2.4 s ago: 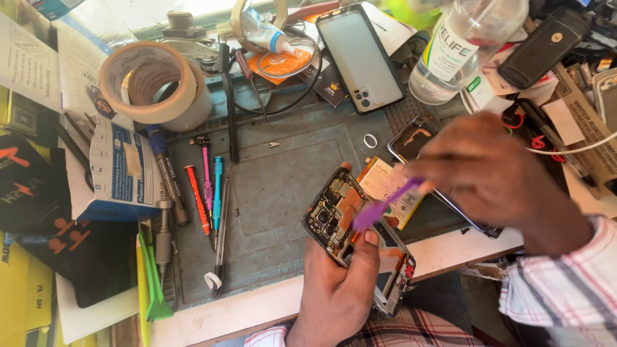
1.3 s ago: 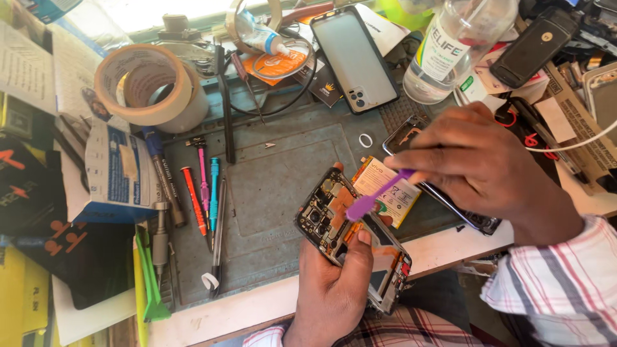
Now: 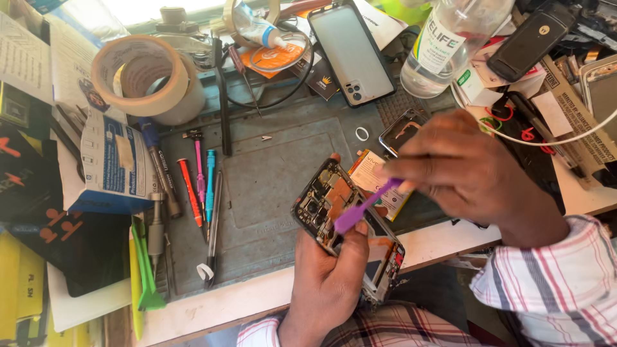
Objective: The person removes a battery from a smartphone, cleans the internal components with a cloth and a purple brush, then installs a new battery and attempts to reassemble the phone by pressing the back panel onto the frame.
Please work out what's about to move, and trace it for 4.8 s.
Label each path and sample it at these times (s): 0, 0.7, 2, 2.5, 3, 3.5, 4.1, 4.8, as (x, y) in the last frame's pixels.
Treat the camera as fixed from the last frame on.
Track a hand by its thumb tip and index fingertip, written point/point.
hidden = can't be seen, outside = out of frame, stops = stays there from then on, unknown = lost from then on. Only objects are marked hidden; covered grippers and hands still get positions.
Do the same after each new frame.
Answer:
opened smartphone: (349, 231) (345, 233) (327, 245) (329, 245) (329, 244) (335, 248) (331, 242) (328, 245)
purple toothbrush: (376, 198) (376, 195) (375, 94) (329, 20) (275, 115) stops
left hand: (360, 224)/(366, 212) (354, 224)/(365, 209) (327, 231)/(336, 199) (330, 232)/(333, 195) (333, 230)/(343, 201) (320, 237)/(317, 199) (319, 229)/(323, 208) (320, 232)/(318, 208)
right hand: (397, 187)/(383, 173) (404, 191)/(386, 171) (401, 109)/(395, 99) (364, 115)/(332, 53) (329, 151)/(293, 85) (341, 233)/(298, 164) (343, 232)/(304, 163) (342, 236)/(300, 167)

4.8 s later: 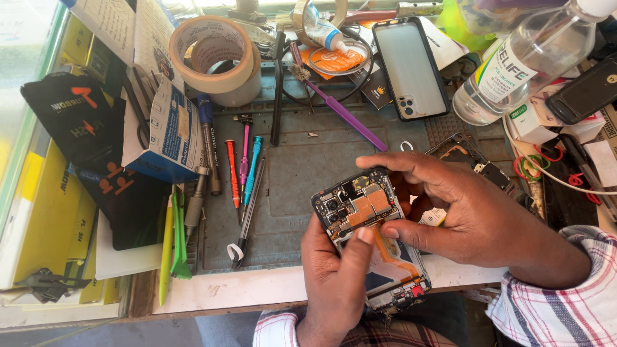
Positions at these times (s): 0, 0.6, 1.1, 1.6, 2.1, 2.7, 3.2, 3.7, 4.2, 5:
opened smartphone: (371, 241) (367, 241) (363, 234) (365, 223) (327, 212) (317, 209) (317, 212) (317, 211) (324, 208) (325, 205)
white Vivo battery: (431, 217) (431, 217) (431, 217) (431, 217) (431, 217) (410, 202) (402, 206) (406, 205) (411, 174) (348, 222)
left hand: (362, 228)/(363, 205) (364, 220)/(362, 208) (355, 215)/(352, 197) (349, 211)/(344, 183) (327, 221)/(297, 176) (322, 227)/(271, 175) (315, 227)/(269, 172) (320, 230)/(271, 174) (332, 232)/(274, 169) (333, 232)/(279, 163)
right hand: (390, 235)/(361, 162) (388, 237)/(357, 165) (403, 221)/(374, 146) (392, 224)/(369, 158) (406, 201)/(423, 172) (413, 233)/(410, 176) (407, 238)/(393, 172) (395, 239)/(382, 168) (425, 179)/(410, 171) (370, 227)/(369, 199)

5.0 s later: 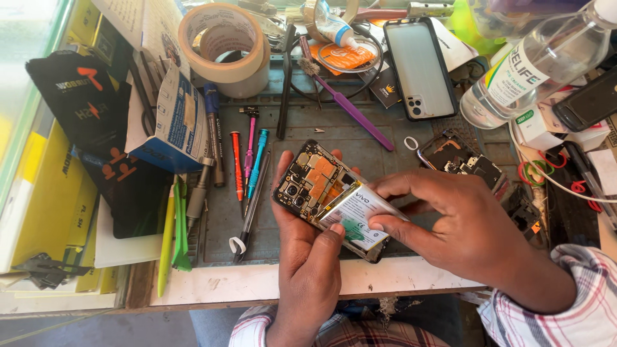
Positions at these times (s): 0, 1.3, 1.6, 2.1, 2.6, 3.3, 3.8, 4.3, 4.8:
opened smartphone: (334, 200) (330, 204) (330, 205) (331, 206) (334, 206) (346, 211) (380, 212) (380, 212) (352, 190)
white Vivo battery: (362, 218) (352, 222) (351, 221) (351, 222) (356, 220) (371, 228) (402, 229) (404, 230) (377, 201)
left hand: (340, 228)/(288, 155) (330, 230)/(286, 153) (329, 227)/(288, 152) (332, 221)/(287, 154) (336, 221)/(291, 155) (345, 225)/(306, 157) (376, 236)/(355, 164) (378, 233)/(359, 170) (355, 204)/(312, 149)
right hand: (378, 225)/(377, 197) (383, 223)/(370, 196) (384, 218)/(370, 191) (377, 224)/(372, 195) (388, 221)/(375, 199) (385, 205)/(381, 177) (400, 206)/(386, 191) (404, 204)/(389, 192) (381, 245)/(377, 145)

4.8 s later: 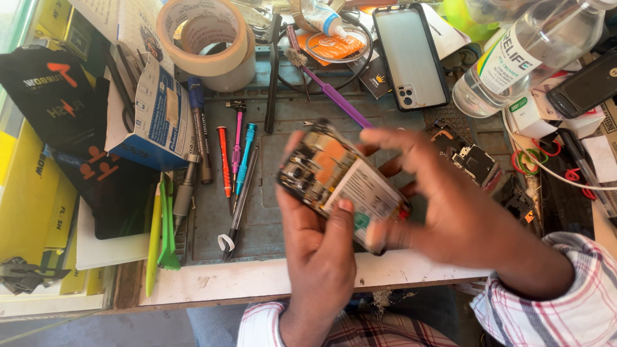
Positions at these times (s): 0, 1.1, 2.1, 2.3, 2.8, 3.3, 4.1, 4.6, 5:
opened smartphone: (342, 186) (358, 182) (351, 169) (353, 174) (344, 188) (353, 194) (369, 197) stops
white Vivo battery: (362, 200) (380, 190) (371, 176) (376, 181) (367, 196) (375, 208) hidden hidden hidden
left hand: (346, 200)/(300, 144) (367, 207)/(277, 135) (345, 210)/(336, 169) (356, 209)/(337, 166) (380, 227)/(330, 146) (395, 243)/(330, 148) (411, 248)/(330, 161) (411, 243)/(327, 154) (409, 241)/(331, 147)
right hand: (373, 243)/(368, 138) (404, 236)/(365, 163) (386, 230)/(363, 152) (391, 236)/(363, 155) (395, 246)/(356, 177) (401, 244)/(371, 186) (417, 221)/(401, 196) stops

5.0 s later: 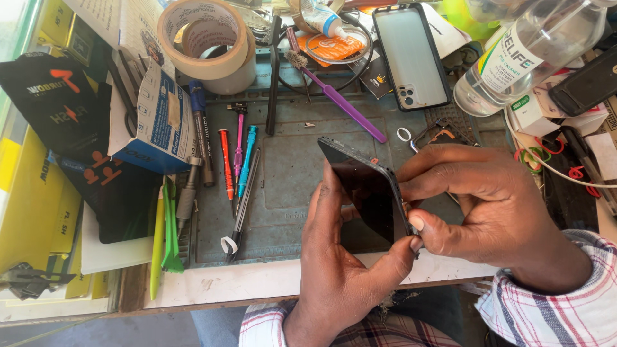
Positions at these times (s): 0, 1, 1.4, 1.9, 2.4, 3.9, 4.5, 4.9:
opened smartphone: (368, 196) (366, 195) (366, 194) (367, 193) (361, 182) (361, 222) (371, 221) (372, 222)
left hand: (411, 243)/(332, 151) (409, 239)/(329, 148) (408, 238)/(331, 148) (408, 239)/(331, 149) (407, 219)/(322, 142) (331, 216)/(395, 206) (360, 234)/(396, 207) (364, 236)/(398, 206)
right hand: (414, 225)/(402, 195) (408, 220)/(397, 195) (409, 220)/(399, 195) (409, 218)/(399, 194) (412, 202)/(395, 170) (406, 188)/(412, 173) (400, 205)/(402, 186) (396, 202)/(405, 193)

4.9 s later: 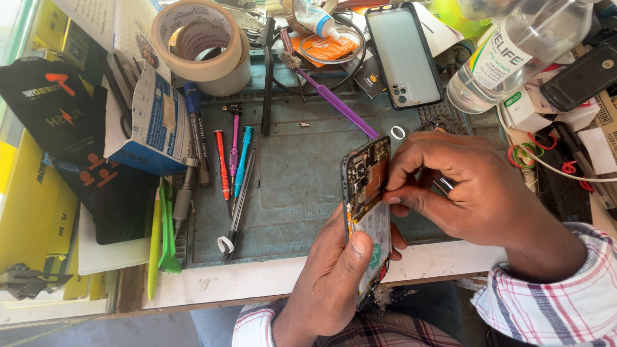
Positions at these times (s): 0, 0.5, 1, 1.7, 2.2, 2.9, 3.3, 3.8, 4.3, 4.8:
opened smartphone: (367, 220) (360, 218) (365, 220) (366, 218) (317, 190) (357, 199) (355, 200) (350, 199) stops
white Vivo battery: (373, 241) (368, 239) (373, 243) (370, 244) (342, 205) (368, 197) (364, 198) stops
black motherboard cover plate: (479, 156) (479, 156) (479, 156) (479, 156) (479, 156) (479, 156) (479, 156) (479, 156) (496, 167) (432, 174)
left hand: (358, 232)/(392, 204) (343, 234)/(387, 205) (349, 239)/(395, 206) (348, 236)/(393, 216) (332, 220)/(338, 167) (311, 246)/(290, 242) (310, 250)/(289, 232) (321, 262)/(296, 242) (318, 270)/(298, 243) (306, 255)/(293, 238)
right hand: (390, 199)/(399, 190) (393, 198)/(395, 159) (397, 195)/(388, 183) (388, 196)/(381, 184) (360, 261)/(356, 170) (395, 233)/(363, 159) (395, 236)/(371, 172) (484, 166)/(483, 127) (480, 168)/(490, 135) (450, 163)/(433, 130)

